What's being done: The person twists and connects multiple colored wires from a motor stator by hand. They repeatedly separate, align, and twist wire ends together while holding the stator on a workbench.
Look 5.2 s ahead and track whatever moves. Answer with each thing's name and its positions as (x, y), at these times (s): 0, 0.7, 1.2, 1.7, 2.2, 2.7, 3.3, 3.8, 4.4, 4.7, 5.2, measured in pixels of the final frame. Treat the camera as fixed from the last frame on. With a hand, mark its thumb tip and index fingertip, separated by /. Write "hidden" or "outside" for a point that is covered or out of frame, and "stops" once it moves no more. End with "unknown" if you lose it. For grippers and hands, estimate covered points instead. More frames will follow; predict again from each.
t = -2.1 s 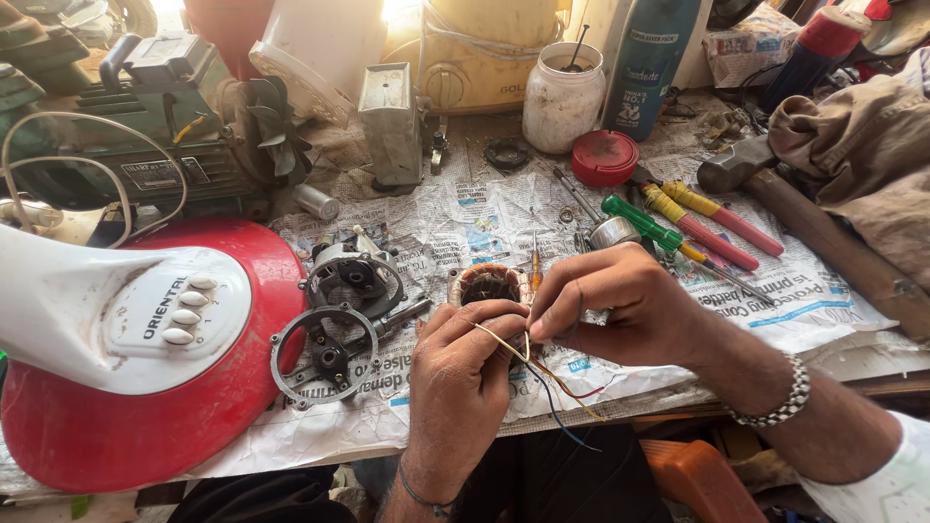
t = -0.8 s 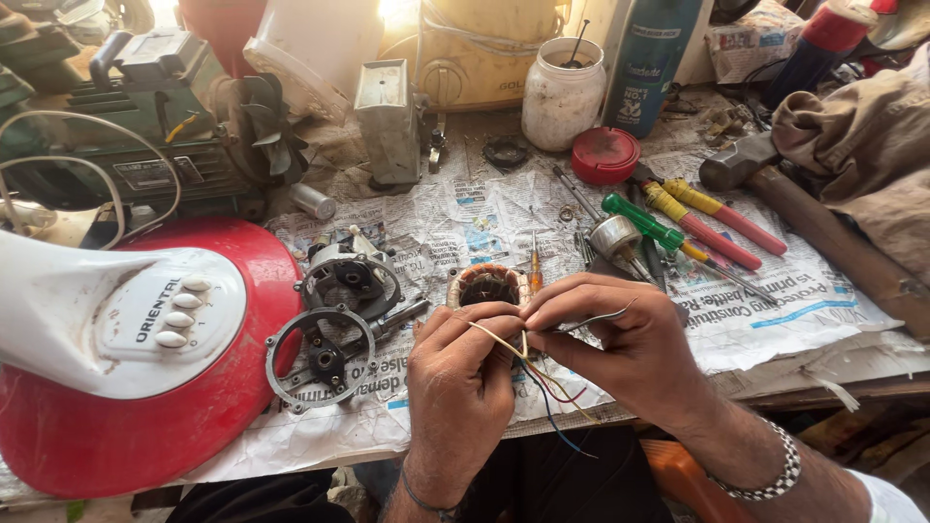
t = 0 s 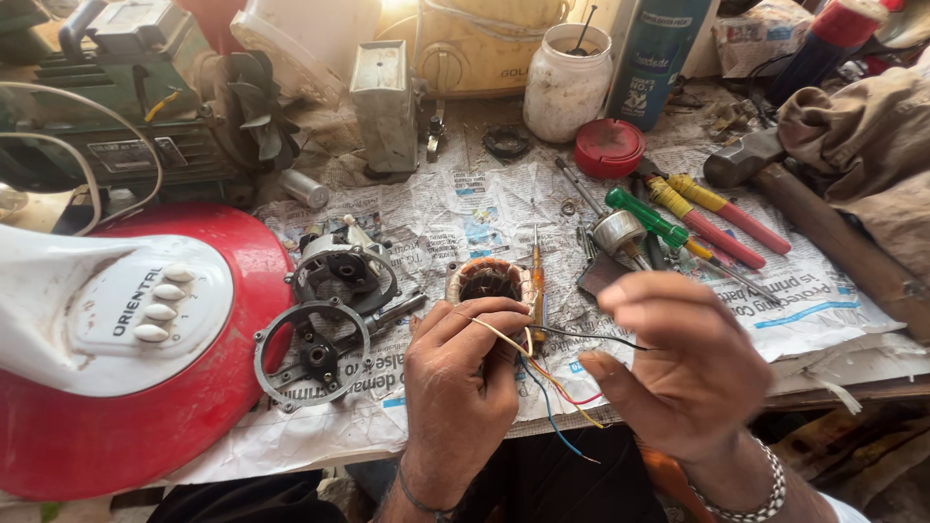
right hand: (594, 356)/(633, 305) (574, 323)/(582, 309) (531, 343)/(518, 325) (567, 329)/(571, 316) (714, 316)/(732, 298) (552, 350)/(517, 335) (544, 354)/(508, 339) (541, 357)/(522, 346) (560, 361)/(561, 348) (703, 317)/(725, 296) (551, 350)/(524, 356)

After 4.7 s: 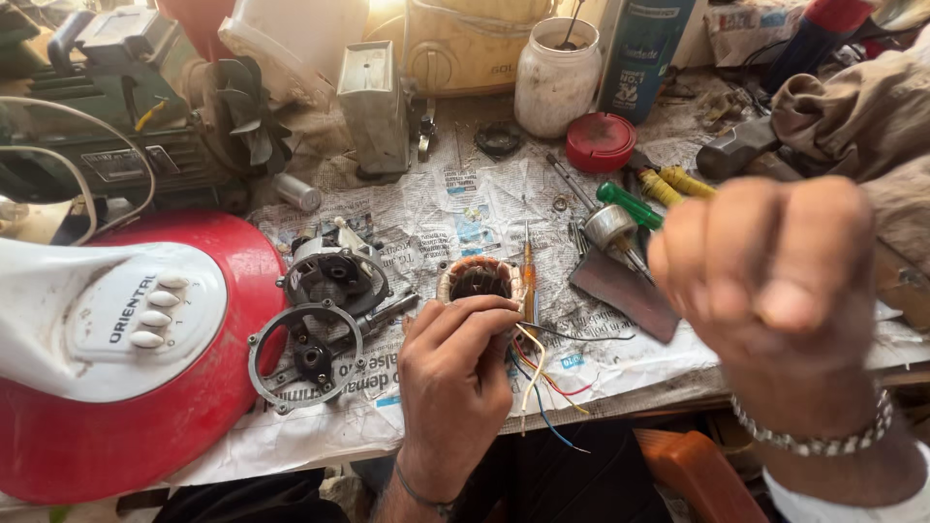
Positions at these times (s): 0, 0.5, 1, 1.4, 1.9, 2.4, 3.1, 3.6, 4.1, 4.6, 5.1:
right hand: (689, 311)/(709, 290) (544, 347)/(516, 353) (532, 343)/(516, 339) (526, 329)/(523, 317) (535, 337)/(509, 321) (524, 332)/(513, 318) (538, 317)/(530, 294) (517, 325)/(513, 303) (526, 329)/(527, 314) (547, 311)/(552, 303) (653, 313)/(672, 281)

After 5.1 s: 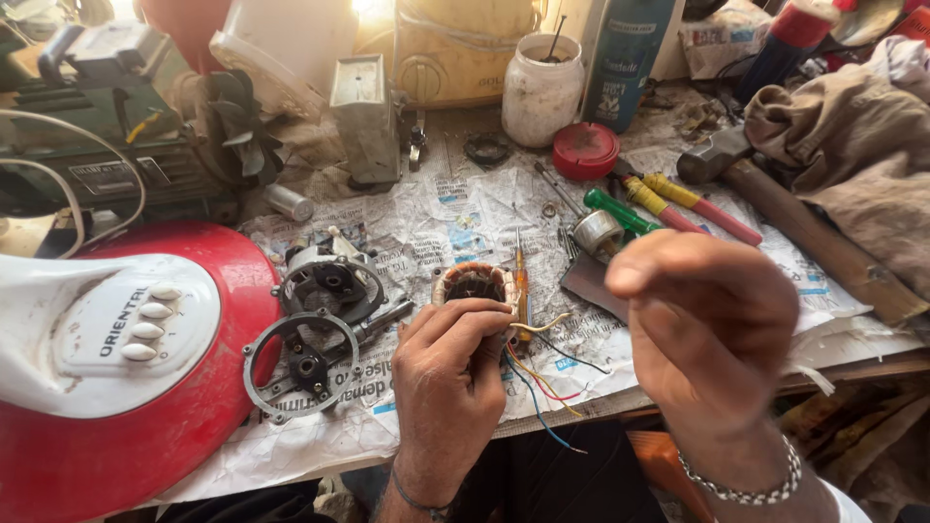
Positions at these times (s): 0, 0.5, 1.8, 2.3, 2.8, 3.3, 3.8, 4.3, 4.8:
right hand: (643, 312)/(660, 280) (527, 339)/(519, 322) (544, 343)/(522, 311) (527, 325)/(523, 310) (633, 328)/(650, 315) (533, 338)/(517, 315) (553, 322)/(559, 307) (696, 277)/(687, 257) (592, 293)/(584, 280)

